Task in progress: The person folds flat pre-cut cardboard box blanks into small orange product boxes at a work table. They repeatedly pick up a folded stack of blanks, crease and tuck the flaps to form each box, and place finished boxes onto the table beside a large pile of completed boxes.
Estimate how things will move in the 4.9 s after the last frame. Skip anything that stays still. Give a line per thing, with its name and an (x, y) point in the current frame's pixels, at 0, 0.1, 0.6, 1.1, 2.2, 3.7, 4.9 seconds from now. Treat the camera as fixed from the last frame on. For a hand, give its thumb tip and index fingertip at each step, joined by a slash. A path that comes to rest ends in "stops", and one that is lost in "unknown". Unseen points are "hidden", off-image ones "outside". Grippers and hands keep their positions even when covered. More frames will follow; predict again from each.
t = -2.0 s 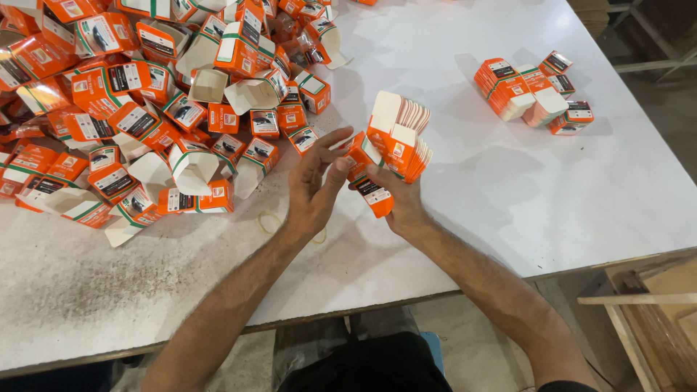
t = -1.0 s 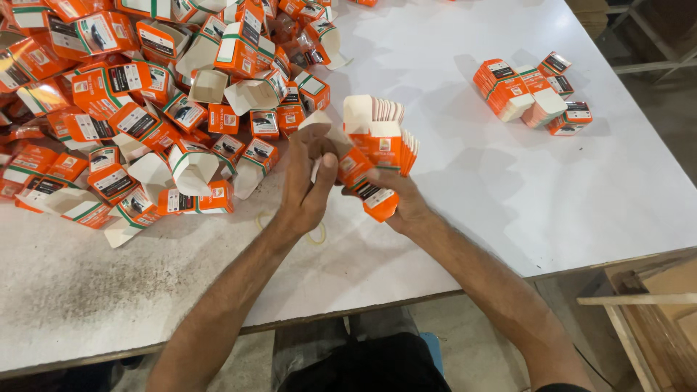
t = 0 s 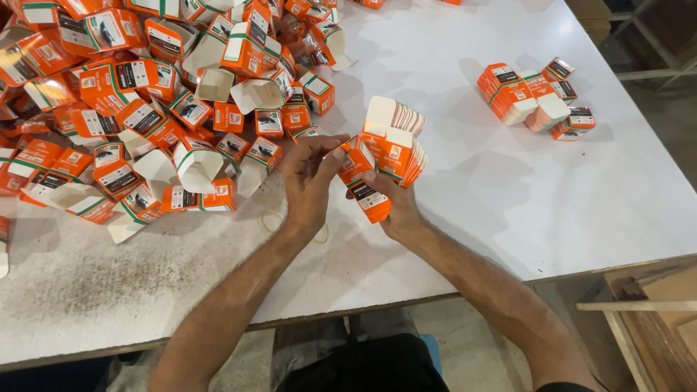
stack of flat orange box blanks: (394, 146) (393, 147) (395, 148) (372, 163) (392, 144) (382, 149) (392, 144)
small orange box 2: (363, 180) (363, 181) (313, 126) hidden hidden hidden hidden
left hand: (337, 153)/(336, 148) (332, 149)/(334, 146) (306, 133)/(292, 127) (350, 161)/(340, 160) (336, 161)/(345, 150) (345, 166)/(343, 135) (339, 158)/(344, 155)
right hand: (370, 174)/(363, 153) (370, 174)/(361, 153) (356, 183)/(370, 145) (362, 181)/(348, 168) (372, 172)/(360, 152) (361, 181)/(356, 153) (369, 173)/(364, 150)

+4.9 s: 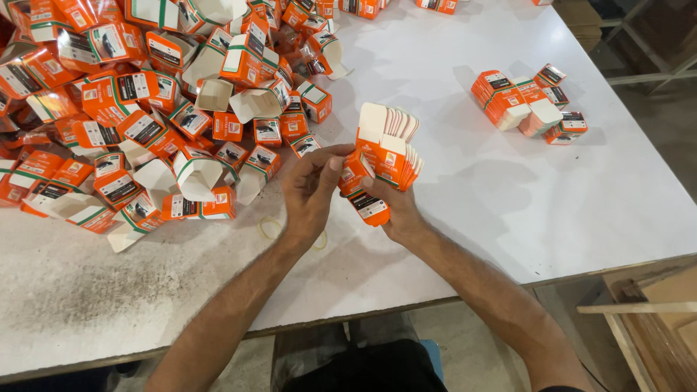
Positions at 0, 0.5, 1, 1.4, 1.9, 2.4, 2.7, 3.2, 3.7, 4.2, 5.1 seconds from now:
stack of flat orange box blanks: (389, 150) (392, 150) (373, 164) (392, 146) (379, 166) (390, 148) (385, 157) (370, 171) (379, 153) (372, 174) (385, 152)
small orange box 5: hidden hidden hidden (360, 182) (349, 183) (364, 185) (358, 171) (266, 104) (135, 9) stops
small orange box 6: hidden hidden hidden hidden hidden hidden hidden hidden (358, 192) (348, 185) (332, 154)
left hand: (337, 164)/(342, 162) (278, 136)/(252, 101) (340, 171)/(339, 167) (343, 171)/(332, 152) (334, 164)/(326, 143) (335, 163)/(342, 160) (340, 160)/(333, 159) (348, 173)/(347, 154) (344, 174)/(341, 145) (332, 170)/(324, 145) (319, 152)/(309, 149)
right hand: (367, 179)/(361, 156) (361, 177)/(361, 147) (373, 173)/(348, 167) (361, 185)/(360, 154) (344, 203)/(356, 154) (367, 175)/(360, 156) (351, 187)/(363, 155) (354, 190)/(345, 178) (358, 187)/(353, 159) (341, 203)/(357, 153) (352, 183)/(362, 150)

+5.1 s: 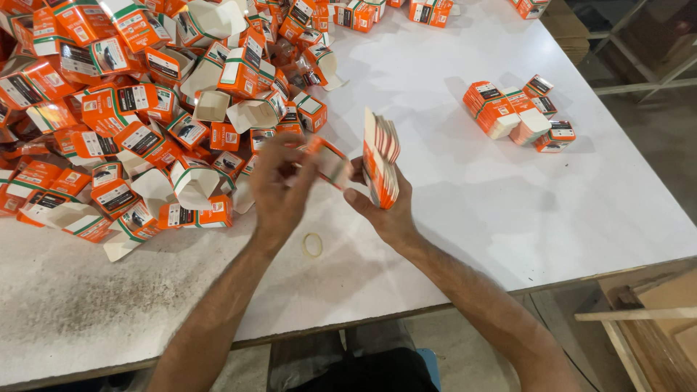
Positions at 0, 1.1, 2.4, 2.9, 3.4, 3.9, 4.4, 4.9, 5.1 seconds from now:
stack of flat orange box blanks: (380, 160) (372, 164) (381, 163) (367, 177) (370, 162) (369, 176) (378, 161) (374, 172) (374, 164)
small orange box 6: (328, 162) hidden (62, 183) stops
small orange box 7: hidden (353, 199) (354, 178) hidden hidden hidden hidden hidden hidden
small orange box 8: hidden hidden hidden hidden (352, 197) (345, 188) (356, 199) (347, 180) hidden
left hand: (315, 161)/(305, 158) (340, 178)/(338, 152) (346, 176)/(342, 165) (347, 181)/(341, 145) (333, 178)/(332, 146) (323, 170)/(321, 162) (328, 171)/(330, 167) (336, 175)/(327, 173) (277, 147)/(249, 111)
right hand: (348, 191)/(357, 159) (354, 194)/(348, 169) (348, 194)/(357, 162) (355, 192)/(342, 176) (360, 189)/(345, 171) (338, 211)/(348, 168) (358, 193)/(351, 168) (343, 200)/(359, 162) (343, 191)/(349, 160)

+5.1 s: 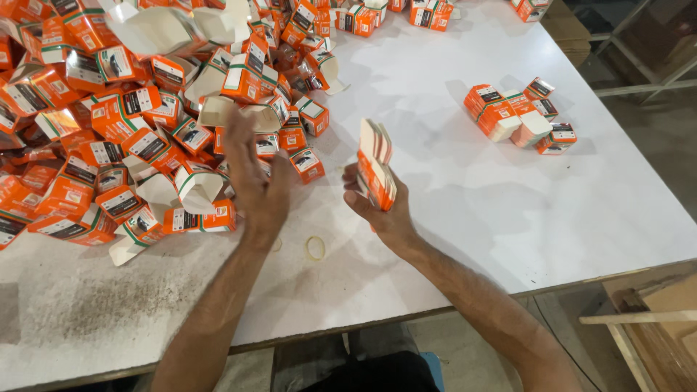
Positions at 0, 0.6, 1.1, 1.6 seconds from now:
left hand: (279, 151)/(252, 116) (337, 177)/(332, 163) (326, 168)/(333, 178) (337, 179)/(342, 171)
right hand: (345, 194)/(351, 163) (362, 193)/(344, 176) (338, 211)/(349, 169) (357, 191)/(350, 169)

